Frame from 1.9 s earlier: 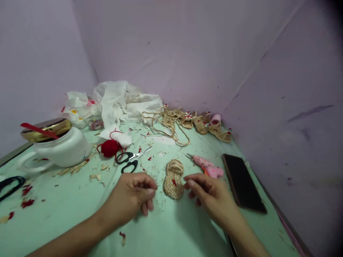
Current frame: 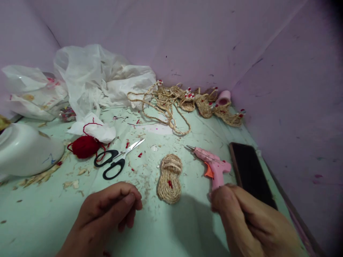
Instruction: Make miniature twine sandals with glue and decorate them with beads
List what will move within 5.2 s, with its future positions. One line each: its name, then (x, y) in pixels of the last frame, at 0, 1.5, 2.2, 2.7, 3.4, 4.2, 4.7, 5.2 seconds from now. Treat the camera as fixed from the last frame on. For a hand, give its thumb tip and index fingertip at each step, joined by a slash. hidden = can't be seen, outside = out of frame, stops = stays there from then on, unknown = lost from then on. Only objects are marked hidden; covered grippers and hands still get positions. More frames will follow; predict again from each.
miniature twine sandal with red spot: (170, 179) (170, 179) (170, 179) (170, 179) (170, 179) (167, 191) (162, 207) (167, 196)
left hand: (135, 195)/(137, 212) (153, 193)/(151, 204) (162, 205)/(164, 214) (151, 216)/(161, 210) (150, 187)/(150, 193) (143, 182)/(149, 181) (163, 191)/(163, 195) (125, 164)/(127, 164)
right hand: (220, 193)/(217, 218) (180, 192)/(177, 197) (171, 211)/(178, 235) (184, 219)/(137, 226) (192, 192)/(185, 196) (182, 186)/(178, 182) (176, 184)/(171, 178) (179, 186)/(179, 175)

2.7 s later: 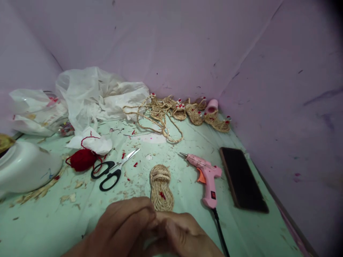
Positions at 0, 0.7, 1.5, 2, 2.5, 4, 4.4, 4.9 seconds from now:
miniature twine sandal with red spot: (161, 188) (161, 188) (160, 199) (155, 215) (161, 204) (166, 195) (164, 197) (161, 198)
small black-handled scissors: (117, 166) (117, 166) (117, 166) (117, 166) (116, 168) (156, 246) (152, 244) (152, 238)
left hand: (145, 222)/(153, 216) (145, 195)/(145, 202) (136, 190)/(142, 189) (157, 198)/(157, 203) (120, 174)/(122, 174) outside/(165, 249) (150, 250)/(163, 236) (151, 246)/(164, 229)
right hand: (169, 219)/(130, 232) (185, 197)/(179, 202) (175, 192)/(171, 189) (168, 190)/(164, 186) (171, 192)/(172, 182) (179, 187)/(179, 176) (174, 191)/(177, 178) (173, 194)/(176, 182)

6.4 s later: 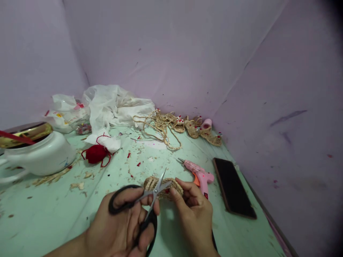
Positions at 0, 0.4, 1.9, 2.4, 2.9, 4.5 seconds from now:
small black-handled scissors: (152, 196) (154, 204) (157, 200) (160, 202) (154, 205) (155, 209)
left hand: (145, 196)/(161, 214) (154, 206)/(161, 217) (166, 206)/(165, 214) (163, 201)/(165, 210) (163, 220)/(162, 213) (159, 224)/(160, 225)
right hand: (172, 189)/(173, 183) (171, 191)/(172, 184) (169, 188)/(175, 186) (173, 182)/(179, 180) stops

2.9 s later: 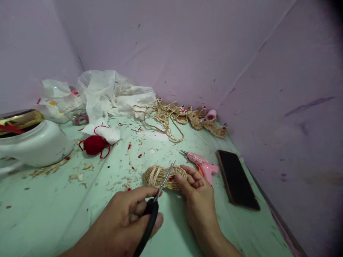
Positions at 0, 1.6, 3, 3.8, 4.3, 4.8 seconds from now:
miniature twine sandal with red spot: (165, 178) (163, 179) (164, 181) (163, 182) stops
small black-handled scissors: (156, 198) (157, 203) (152, 191) (140, 168) (135, 159) (143, 162)
left hand: (166, 215)/(165, 206) (161, 218)/(163, 219) (145, 190)/(155, 201) unknown
right hand: (176, 173)/(181, 167) (176, 175)/(181, 170) (180, 176)/(186, 173) (213, 173)/(221, 178) (180, 187)/(184, 168) (174, 192)/(172, 171)

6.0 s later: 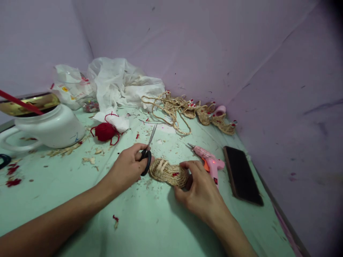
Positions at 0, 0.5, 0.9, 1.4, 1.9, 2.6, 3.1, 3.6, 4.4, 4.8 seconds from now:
miniature twine sandal with red spot: (169, 173) (172, 173) (183, 167) (182, 175) (201, 165) (203, 167) (202, 172) (201, 173) (199, 168) (200, 173)
small black-handled scissors: (147, 149) (147, 140) (159, 157) (162, 160) (159, 184) (166, 185) (161, 178) (157, 171) (167, 183) (161, 172)
left hand: (156, 156)/(151, 151) (156, 144)/(154, 138) (169, 171)/(162, 156) (171, 178)/(167, 161) (167, 192)/(170, 186) (166, 204)/(164, 208) (158, 183)/(167, 191) (154, 172)/(167, 190) (163, 202)/(164, 186) (153, 166)/(169, 186)
right hand: (179, 185)/(179, 168) (168, 188)/(172, 183) (169, 174)/(175, 176) (172, 176)/(171, 170) (192, 161)/(196, 156) (191, 162)/(195, 158) (187, 164)/(190, 161) (185, 166)/(188, 162) (185, 164)/(189, 159) (185, 166)/(189, 162)

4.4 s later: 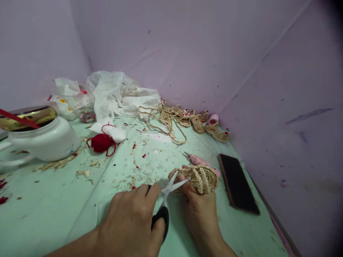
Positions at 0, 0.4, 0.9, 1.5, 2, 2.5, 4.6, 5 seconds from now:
miniature twine sandal with red spot: (195, 179) (196, 184) (194, 180) (196, 182) (196, 179) (194, 182) (181, 182) (178, 182)
small black-handled scissors: (163, 195) (157, 185) (162, 196) (156, 201) (156, 199) (157, 199) hidden (130, 162)
left hand: (160, 217)/(161, 198) (149, 178)/(166, 199) (159, 218)/(159, 202) (165, 218)/(163, 212) (162, 208)/(163, 209) (159, 215)/(163, 212) unknown
right hand: (181, 175)/(185, 169) (181, 177)/(185, 172) (182, 177)/(188, 171) (187, 174)/(190, 170) (187, 174)/(189, 168) (181, 176)/(184, 173) (173, 177)/(175, 174) (171, 180)/(173, 176)

